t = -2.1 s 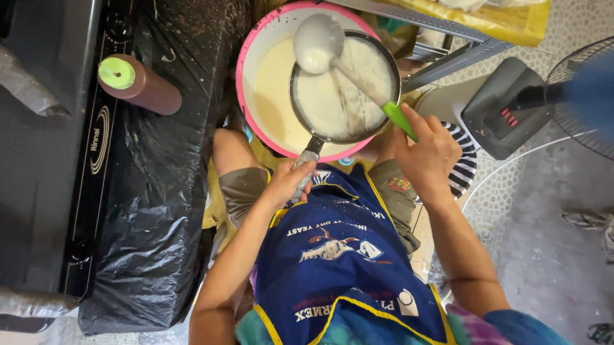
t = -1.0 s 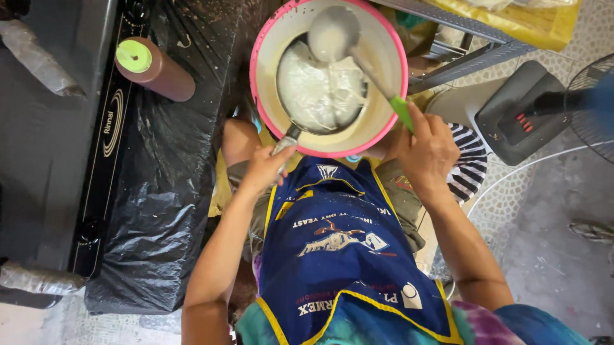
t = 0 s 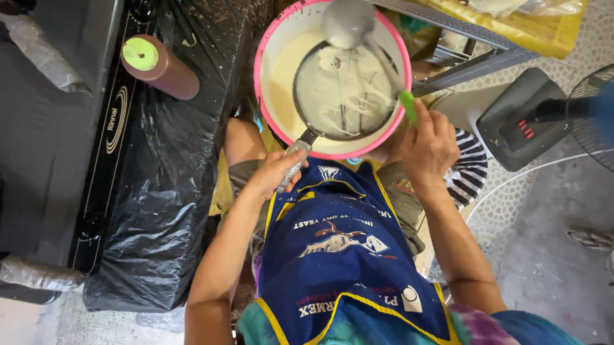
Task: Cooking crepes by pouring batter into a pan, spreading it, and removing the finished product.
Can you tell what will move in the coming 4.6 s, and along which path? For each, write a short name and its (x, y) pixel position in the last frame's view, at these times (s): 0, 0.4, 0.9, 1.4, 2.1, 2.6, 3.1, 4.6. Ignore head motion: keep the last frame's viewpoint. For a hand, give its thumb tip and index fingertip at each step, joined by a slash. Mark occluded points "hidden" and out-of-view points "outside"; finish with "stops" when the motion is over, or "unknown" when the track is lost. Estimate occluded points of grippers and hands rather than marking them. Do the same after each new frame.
black frying pan with wrapped handle: (345, 89) (334, 93) (335, 91) (299, 90) (24, 175) outside outside outside
black frying pan with wrapped handle: (40, 274) (40, 274) (40, 274) (40, 274) outside (231, 41) outside (32, 181)
ladle with green handle: (382, 62) (385, 112) (368, 139) (373, 147) stops
chocolate-striped crepe: hidden hidden hidden outside outside (227, 39) outside outside
chocolate-striped crepe: hidden hidden hidden (296, 92) (18, 180) outside hidden outside
left hand: (304, 151)/(305, 163) (281, 154)/(264, 145) (281, 152)/(264, 141) (291, 152)/(294, 159) (105, 228)/(122, 220) (19, 266)/(38, 240) (198, 203)/(179, 218) (194, 239)/(187, 245)
right hand: (413, 125)/(418, 102) (407, 138)/(410, 125) (383, 155)/(381, 143) (303, 178)/(304, 162) outside (360, 139)/(319, 119) (523, 34)/outside (165, 110)/(171, 31)

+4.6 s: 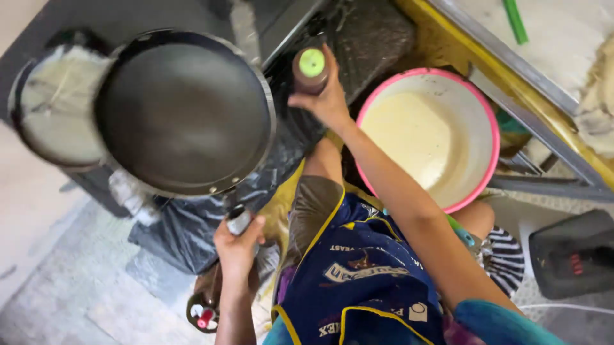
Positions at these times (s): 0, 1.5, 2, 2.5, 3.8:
black frying pan with wrapped handle: (184, 113) (233, 75) (358, 105) (504, 213) (434, 150)
ladle with green handle: (459, 230) (459, 230) (459, 230) hidden (454, 192)
chocolate squeeze bottle with green cap: (311, 73) (380, 80) (352, 79) (325, 77) (325, 77)
left hand: (262, 218)/(253, 220) (286, 187)/(279, 193) (333, 206)/(325, 210) (408, 261)/(398, 253) (372, 199)/(345, 197)
right hand: (289, 103)/(327, 47) (353, 102)/(381, 71) (438, 94)/(437, 95) (568, 240)/(575, 240) (475, 213)/(475, 214)

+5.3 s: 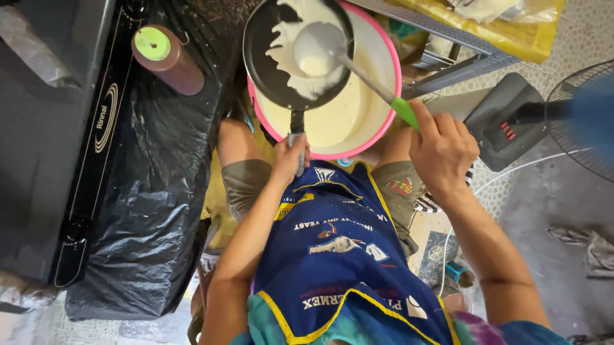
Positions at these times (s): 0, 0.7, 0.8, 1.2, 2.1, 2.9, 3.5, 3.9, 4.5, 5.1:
black frying pan with wrapped handle: (298, 52) (353, 83) (354, 83) (369, 84) (345, 84) (314, 80) (335, 83) (319, 76) (336, 86) (332, 92)
ladle with green handle: (363, 77) (380, 82) (397, 78) (402, 76) (381, 75) (388, 99) (397, 62) (385, 100) (358, 138) (365, 142)
left hand: (305, 135)/(307, 147) (325, 145)/(314, 158) (323, 151)/(313, 162) (333, 160)/(327, 170) (315, 153)/(310, 167) (287, 154)/(263, 165) (298, 152)/(293, 166) (286, 153)/(259, 157) (279, 141)/(265, 146) (315, 164)/(312, 166)
right hand: (424, 124)/(416, 103) (413, 130)/(420, 109) (426, 132)/(434, 108) (437, 138)/(444, 115) (409, 128)/(418, 107) (411, 140)/(417, 124) (425, 131)/(423, 108) (413, 149)/(412, 126) (374, 158)/(375, 146) (182, 113)/(177, 104)

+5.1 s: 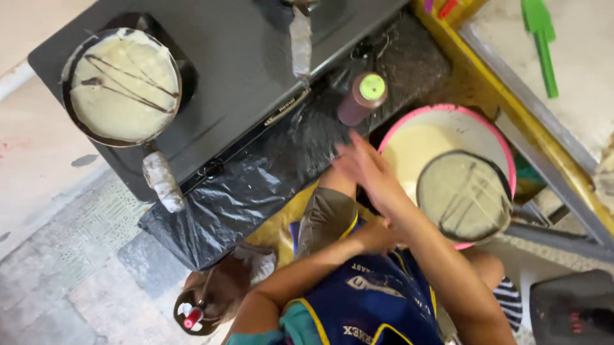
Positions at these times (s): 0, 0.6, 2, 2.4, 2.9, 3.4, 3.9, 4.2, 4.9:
black frying pan with wrapped handle: (463, 196) outside (313, 58) stops
black frying pan with wrapped handle: (301, 40) outside outside (467, 62) (252, 112) (413, 186) (441, 194) (376, 127) (375, 126)
chocolate squeeze bottle with green cap: (362, 100) (362, 100) (362, 100) (362, 100) (360, 94) (446, 219) (502, 233) (485, 182) hidden
left hand: (411, 241)/(402, 239) (336, 64)/(338, 93) (385, 215)/(368, 231) (473, 233)/(464, 189) (290, 223)/(282, 231) (364, 239)/(352, 250) (389, 241)/(375, 250) (345, 218)/(336, 230) (346, 227)/(337, 243)
right hand: (360, 146)/(351, 134) outside outside (474, 191)/(434, 193) (331, 114)/(379, 75) (432, 249)/(442, 199) (482, 249)/(510, 214) (471, 190)/(505, 157) (432, 162)/(436, 164)

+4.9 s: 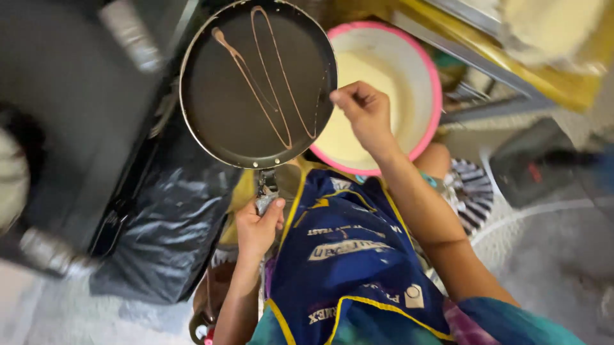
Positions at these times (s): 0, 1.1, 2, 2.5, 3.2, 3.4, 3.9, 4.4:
black frying pan with wrapped handle: (258, 83) (365, 105) (368, 77) (362, 75) (422, 104) (425, 104) (416, 107) (382, 112)
ladle with green handle: (429, 179) (405, 147) (419, 102) (426, 96) (433, 104) (457, 100) (454, 105) (400, 153)
left hand: (281, 199)/(279, 218) (314, 168)/(290, 180) (323, 127)/(317, 145) (333, 152)/(335, 166) (361, 156)/(348, 170) (357, 167)/(348, 177) (350, 162)/(340, 174) (314, 152)/(300, 143)
right hand: (332, 95)/(337, 95) (431, 161)/(428, 164) (468, 146)/(464, 124) (472, 139)/(467, 117) (461, 156)/(471, 137) (475, 159)/(491, 138) (470, 157)/(488, 140) (419, 174)/(415, 163)

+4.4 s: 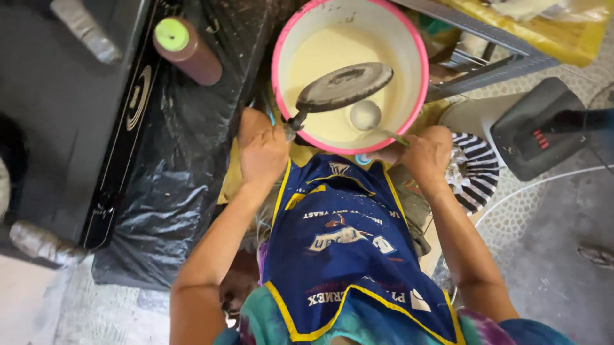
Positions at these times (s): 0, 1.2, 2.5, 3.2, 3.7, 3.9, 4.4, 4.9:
black frying pan with wrapped handle: (43, 243) outside outside outside outside (78, 91) (185, 118) (345, 109)
black frying pan with wrapped handle: (344, 87) (302, 91) hidden hidden hidden outside stops
chocolate squeeze bottle with green cap: (189, 53) (189, 53) (189, 53) (189, 53) (220, 40) (235, 34) (275, 18) (390, 128)
left hand: (292, 136)/(277, 128) (284, 164)/(286, 165) (154, 204)/(128, 210) (262, 145)/(239, 141) (330, 142)/(306, 117) (226, 194)/(213, 191) (241, 202)/(242, 205) (326, 176)/(324, 179)
right hand: (406, 152)/(402, 140) (24, 244)/(49, 244) (516, 81)/(528, 75) (532, 57)/(574, 14) (317, 118)/(289, 131) (238, 123)/(241, 121) (255, 10)/outside (378, 161)/(394, 116)

